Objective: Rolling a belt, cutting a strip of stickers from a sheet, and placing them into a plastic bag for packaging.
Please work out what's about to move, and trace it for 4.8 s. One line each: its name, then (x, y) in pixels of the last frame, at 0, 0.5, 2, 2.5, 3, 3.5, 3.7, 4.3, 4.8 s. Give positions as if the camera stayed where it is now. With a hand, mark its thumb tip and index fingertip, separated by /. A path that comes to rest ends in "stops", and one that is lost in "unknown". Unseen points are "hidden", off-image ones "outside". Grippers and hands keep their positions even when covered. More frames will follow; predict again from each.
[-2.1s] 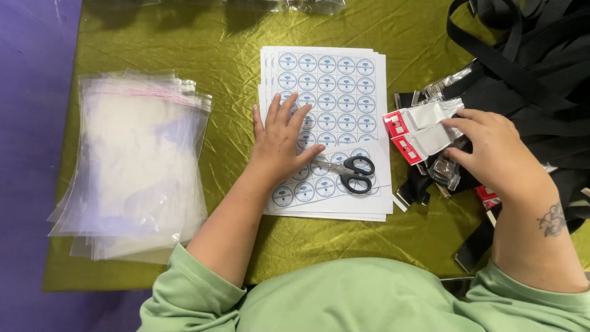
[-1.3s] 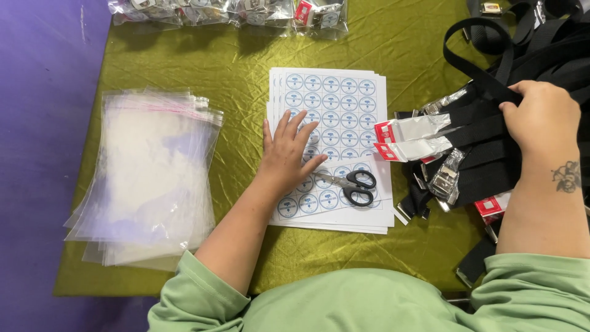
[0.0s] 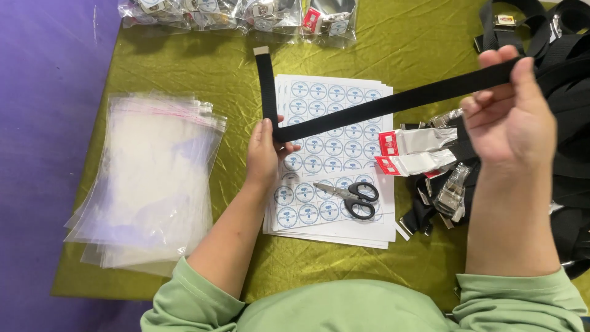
black webbing belt with metal buckle: (442, 89) (471, 165) (400, 115) (363, 134) (346, 133) (353, 167) (362, 165) (421, 127) (411, 132)
left hand: (266, 121)/(282, 120) (292, 125)/(302, 128) (339, 165)/(342, 147) (305, 137)/(307, 142) (289, 132)/(293, 142) (282, 126)/(290, 124) (283, 134)/(300, 146) (317, 151)/(320, 135) (295, 138)/(299, 127)
right hand: (523, 57)/(505, 54) (540, 94)/(500, 70) (382, 134)/(376, 126) (390, 132)/(392, 122) (363, 152)/(362, 121) (371, 170)/(364, 164) (387, 156)/(381, 153) (367, 161)/(363, 153) (348, 180)/(344, 180)

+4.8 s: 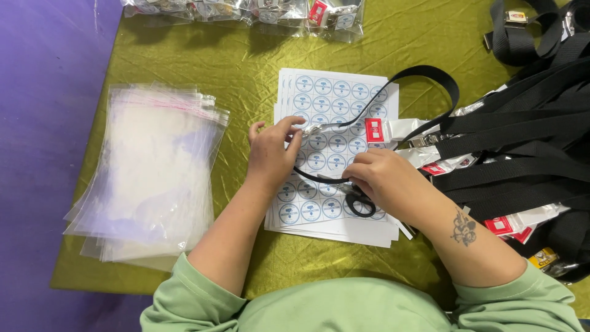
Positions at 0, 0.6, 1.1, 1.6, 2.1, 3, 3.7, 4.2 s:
black webbing belt with metal buckle: (419, 129) (433, 112) (432, 87) (408, 63) (416, 64) (368, 110) (368, 113) (359, 111)
left hand: (300, 134)/(304, 122) (303, 135)/(299, 125) (292, 136)/(285, 131) (336, 149)/(330, 131) (334, 154)/(338, 132) (346, 169)/(342, 123) (352, 178)/(350, 127) (347, 165)/(345, 126)
right hand: (353, 178)/(349, 178) (392, 164)/(390, 154) (379, 162)/(372, 143) (352, 174)/(342, 171) (372, 153)/(366, 154) (364, 138)/(359, 123) (364, 140)/(354, 127) (365, 138)/(359, 122)

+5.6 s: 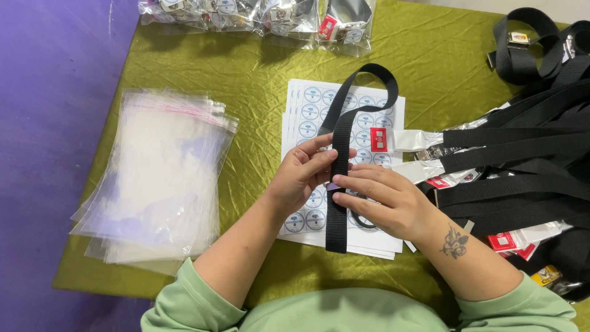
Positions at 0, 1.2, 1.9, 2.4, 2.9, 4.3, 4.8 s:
black webbing belt with metal buckle: (342, 138) (328, 140) (341, 144) (348, 149) (336, 150) (337, 149) (348, 149)
left hand: (335, 152)/(342, 137) (322, 140)/(318, 126) (337, 151)/(336, 141) (345, 160)/(345, 144) (333, 148)/(337, 130) (332, 149)/(338, 130) (344, 160)/(344, 144)
right hand: (344, 197)/(332, 197) (353, 167)/(354, 148) (371, 160)/(348, 134) (358, 169)/(348, 167) (351, 179)/(341, 178) (327, 198)/(348, 134) (360, 158)/(346, 147)

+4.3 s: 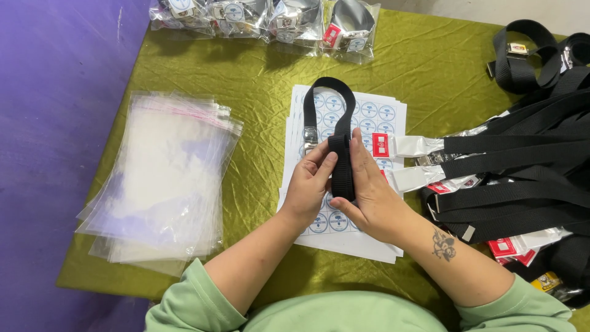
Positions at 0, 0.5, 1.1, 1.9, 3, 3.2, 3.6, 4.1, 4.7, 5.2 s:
black webbing belt with metal buckle: (339, 152) (351, 153) (340, 159) (318, 157) (421, 138) (425, 133) (423, 137) (378, 169) (363, 171) (345, 166)
left hand: (335, 152)/(341, 135) (347, 163)/(347, 148) (329, 150)/(336, 130) (344, 160)/(342, 133) (362, 188)/(367, 171) (353, 179)/(359, 170) (344, 167)/(344, 159) (335, 160)/(321, 127) (347, 164)/(351, 136) (352, 164)/(343, 136)
right hand: (330, 200)/(351, 138) (362, 162)/(349, 150) (349, 183)/(339, 177) (354, 172)/(357, 170) (424, 130)/(426, 124) (431, 123)/(431, 117) (429, 134)/(427, 132) (385, 165)/(384, 156) (359, 175)/(352, 167) (359, 171)/(357, 152)

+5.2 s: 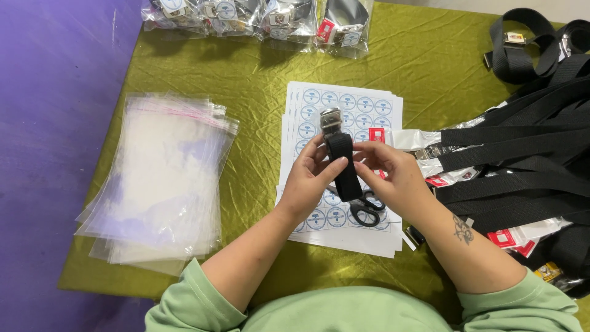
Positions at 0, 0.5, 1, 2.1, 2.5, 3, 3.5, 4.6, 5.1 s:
black webbing belt with metal buckle: (341, 161) (325, 153) (351, 143) (349, 146) (348, 147) (352, 147) (353, 143) (372, 136) (371, 135)
clear plastic bag: hidden hidden hidden hidden (157, 170) (159, 168) (161, 170) (256, 115) (255, 112)
left hand: (348, 159)/(339, 131) (327, 146)/(311, 137) (322, 141)/(313, 133) (296, 141)/(294, 124) (249, 137)/(218, 112) (223, 146)/(223, 137) (215, 135)/(219, 133) (305, 157)/(307, 157) (293, 152)/(300, 145)
right hand: (355, 166)/(353, 148) (336, 185)/(335, 145) (366, 161)/(356, 133) (358, 164)/(354, 158) (343, 167)/(343, 156) (342, 169)/(344, 157) (347, 158)/(349, 152) (360, 157)/(365, 148) (360, 158)/(365, 149)

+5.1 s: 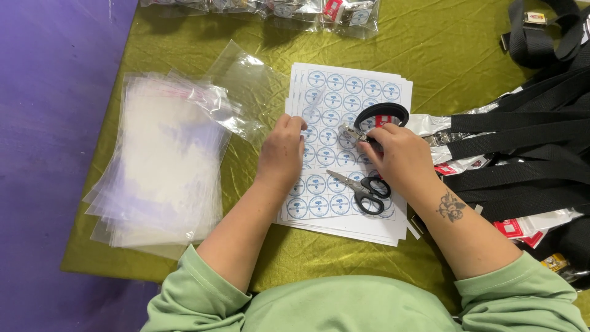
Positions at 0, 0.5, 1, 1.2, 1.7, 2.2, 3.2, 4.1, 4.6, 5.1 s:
black webbing belt with metal buckle: (377, 121) (372, 122) (369, 126) (367, 125) (355, 132) (357, 132) (351, 118) (337, 118) (345, 112) (331, 122)
clear plastic bag: (256, 95) (257, 91) (266, 88) (266, 88) (273, 86) (300, 95) (322, 92) (333, 105) (361, 129) (352, 129)
left hand: (296, 138)/(303, 131) (293, 131)/(300, 123) (301, 129)/(308, 116) (302, 129)/(306, 115) (305, 128)/(310, 113) (321, 137)/(341, 117) (286, 110)/(312, 98) (320, 124)/(328, 110) (337, 136)/(357, 120) (306, 117)/(323, 103)
right hand: (365, 145)/(370, 136) (378, 146)/(375, 135) (384, 143)/(382, 136) (385, 136)/(386, 131) (376, 144)/(373, 138) (369, 135)/(364, 140) (366, 139)/(369, 131) (352, 152)/(350, 135) (360, 147)/(360, 139) (348, 159)/(337, 146)

